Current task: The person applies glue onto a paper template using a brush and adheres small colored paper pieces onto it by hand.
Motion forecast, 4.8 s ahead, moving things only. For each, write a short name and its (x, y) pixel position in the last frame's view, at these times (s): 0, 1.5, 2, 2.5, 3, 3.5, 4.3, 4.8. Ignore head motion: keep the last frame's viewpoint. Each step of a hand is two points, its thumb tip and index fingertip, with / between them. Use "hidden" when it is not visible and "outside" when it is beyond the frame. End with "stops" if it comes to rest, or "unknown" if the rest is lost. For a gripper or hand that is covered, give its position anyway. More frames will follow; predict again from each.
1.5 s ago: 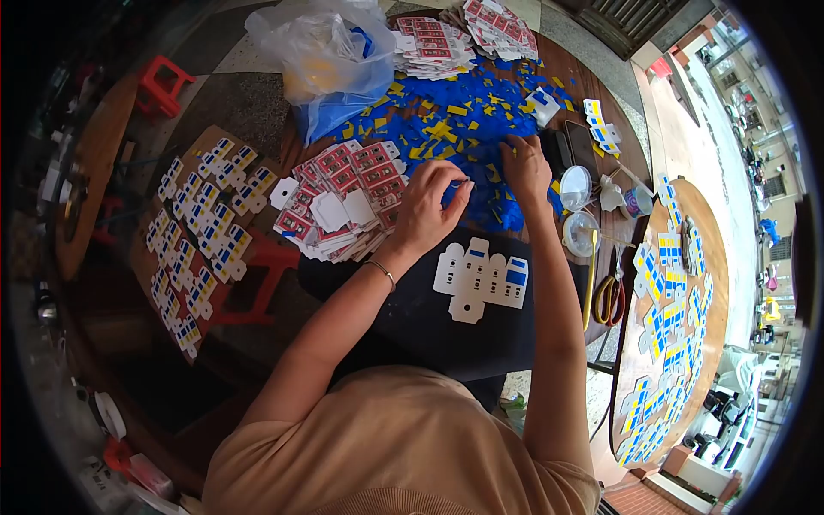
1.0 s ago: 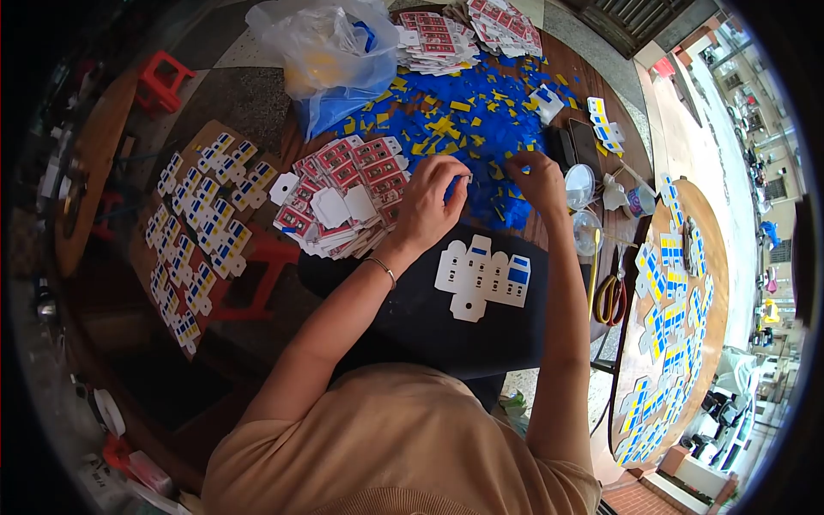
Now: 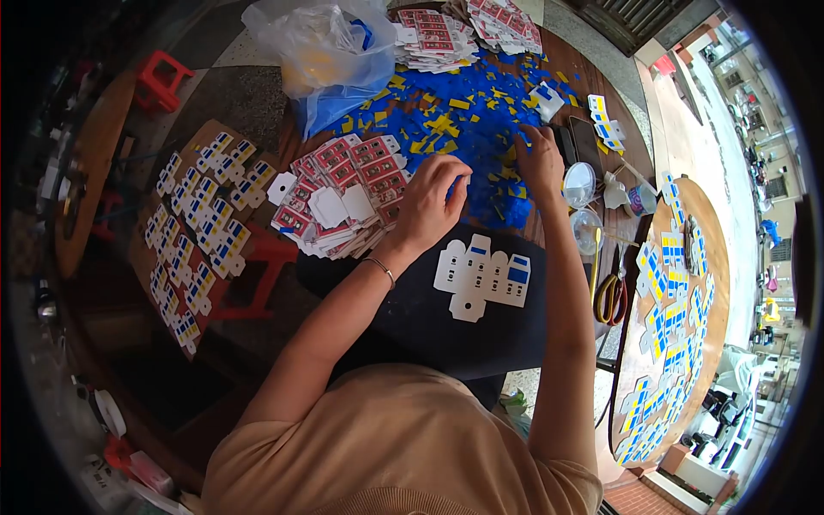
small blue paper piece: hidden hidden hidden (487, 178) (483, 230) (490, 275) (497, 278) (512, 271)
left hand: (465, 179)/(467, 171) (459, 173)/(461, 166) (464, 172)/(464, 162) (460, 167)/(471, 177) (470, 222)/(470, 219) (475, 257)/(481, 260) (485, 277)/(484, 276) (480, 286)/(494, 282)
right hand: (516, 138)/(521, 131) (496, 180)/(504, 173) (505, 169)/(502, 172) (495, 188)/(488, 173) (489, 228)/(481, 221) (493, 262)/(491, 253) (504, 272)/(503, 264) (516, 263)/(517, 259)

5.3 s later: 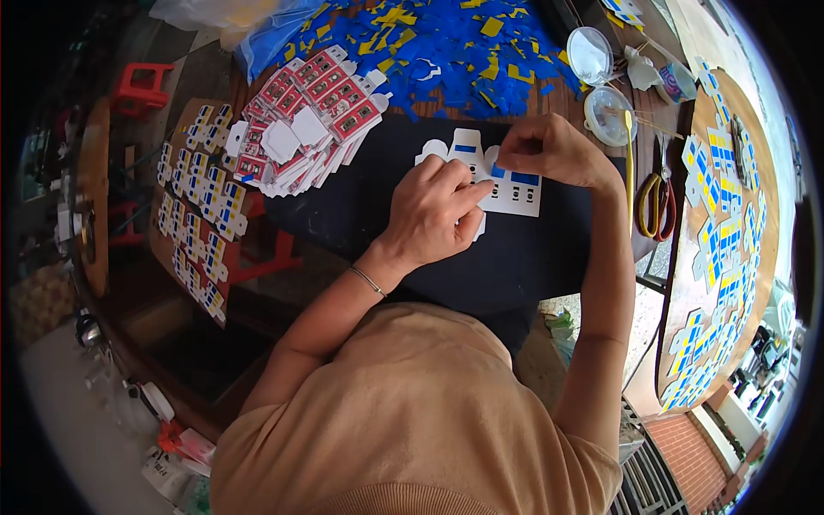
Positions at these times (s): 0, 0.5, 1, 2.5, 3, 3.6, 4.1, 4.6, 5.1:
small blue paper piece: hidden hidden hidden hidden (443, 118) (429, 143) (415, 141) (412, 152) (425, 151)
left hand: (467, 197)/(492, 186) (470, 196)/(493, 182) (472, 197)/(492, 183) (435, 133)/(431, 116) (410, 134)/(419, 142) (422, 149)/(421, 145) (408, 148)/(405, 145) (395, 143)/(416, 158) (409, 153)/(418, 152)
right hand: (504, 164)/(503, 158) (503, 165)/(503, 157) (503, 159)/(503, 152) (473, 74)/(475, 81) (450, 130)/(447, 115) (440, 151)/(444, 141) (430, 141)/(432, 132) (427, 148)/(426, 139) (441, 152)/(444, 146)

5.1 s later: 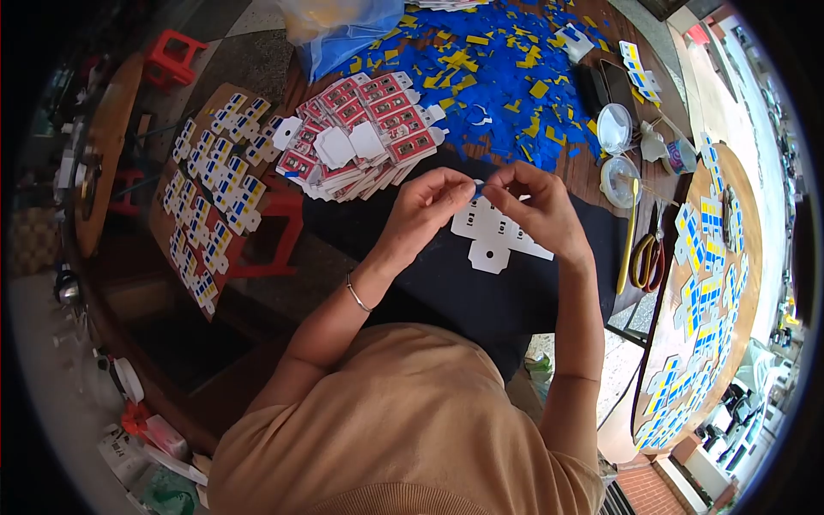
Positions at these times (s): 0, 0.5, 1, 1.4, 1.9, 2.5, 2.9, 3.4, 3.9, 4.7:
small blue paper piece: (479, 188) (586, 211) (553, 222) (517, 233) (498, 216) (492, 217) (490, 213) (505, 218) (498, 220) (476, 201)
left hand: (468, 187)/(473, 188) (448, 199)/(451, 194) (450, 199)/(452, 191) (505, 238)/(507, 236) (485, 220)/(488, 221) (483, 220)/(481, 225) (480, 216)/(482, 220) (484, 227)/(493, 218) (486, 222)/(486, 226) (472, 211)/(471, 213)
right hand: (493, 192)/(494, 188) (590, 228)/(590, 218) (601, 214)/(600, 214) (529, 231)/(524, 235) (509, 216)/(510, 217) (511, 208)/(501, 217) (496, 228)/(500, 207) (505, 228)/(510, 211) (509, 223)/(505, 215) (485, 198)/(489, 193)

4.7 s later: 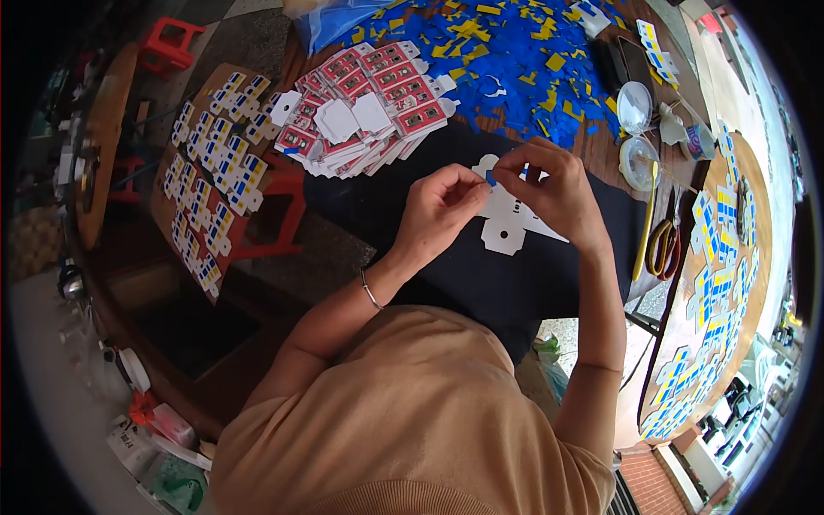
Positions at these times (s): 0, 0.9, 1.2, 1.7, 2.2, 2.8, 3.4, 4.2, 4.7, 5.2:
wide blue paper piece: hidden hidden hidden hidden hidden hidden hidden (511, 121) (525, 167) (514, 185)
left hand: (486, 189)/(485, 190) (464, 186)/(467, 179) (462, 193)/(475, 187) (465, 202)/(485, 187) (465, 205)/(485, 188) (472, 203)/(488, 189) (480, 176)/(498, 164) (503, 109)/(502, 111) (510, 161)/(511, 132) (477, 187)/(496, 187)
right hand: (501, 175)/(505, 169) (501, 171)/(502, 169) (498, 175)/(499, 171) (497, 175)/(499, 170) (519, 153)/(521, 149) (552, 133)/(554, 134) (530, 90)/(532, 80) (526, 124)/(524, 112) (541, 171)/(547, 174) (528, 184)/(531, 192)

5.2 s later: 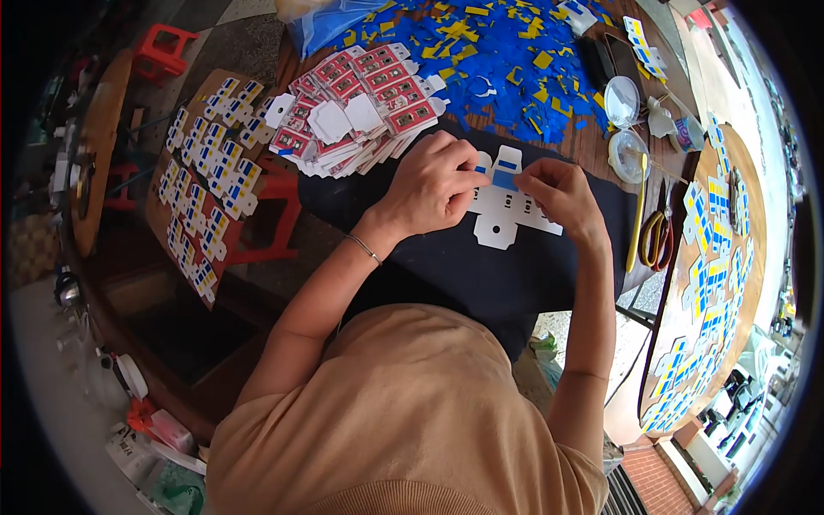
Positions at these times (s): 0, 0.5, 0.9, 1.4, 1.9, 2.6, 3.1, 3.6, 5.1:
left hand: (468, 182)/(486, 182) (472, 187)/(493, 187) (476, 191)/(494, 188) (477, 188)/(494, 188) (475, 185)/(493, 186) (478, 190)/(508, 179) (475, 192)/(507, 180) (477, 192)/(508, 180) (458, 134)/(456, 138)
right hand: (518, 178)/(522, 186) (516, 177)/(522, 186) (544, 167)/(555, 184) (540, 174)/(542, 167) (553, 173)/(552, 162) (595, 222)/(598, 211) unknown

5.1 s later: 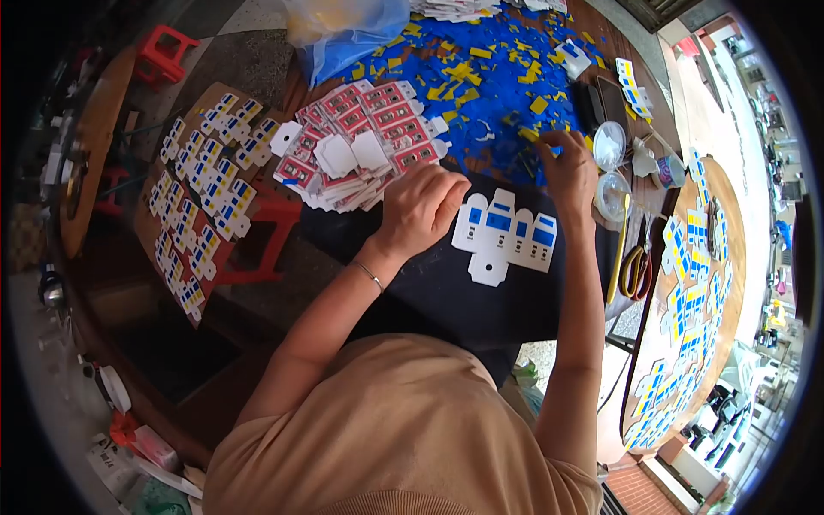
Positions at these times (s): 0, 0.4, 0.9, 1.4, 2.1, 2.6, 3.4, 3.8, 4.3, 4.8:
yellow paper piece: (529, 134) (511, 189) (536, 256) stops
left hand: (462, 181)/(460, 184) (491, 192)/(494, 205) (528, 252)/(524, 251) (510, 265)/(530, 260) (512, 266)/(532, 258) (514, 267)/(532, 259) (517, 246)/(528, 239) (502, 226)/(505, 221) (488, 210)/(488, 204) (454, 175)/(456, 163)
right hand: (541, 142)/(545, 139) (540, 213)/(531, 192) (554, 259)/(553, 264) (556, 250)/(554, 258) (553, 251)/(551, 260) (563, 243)/(557, 261) (577, 208)/(577, 214) (559, 252)/(560, 247) (553, 243)/(553, 238) (489, 107)/(496, 103)

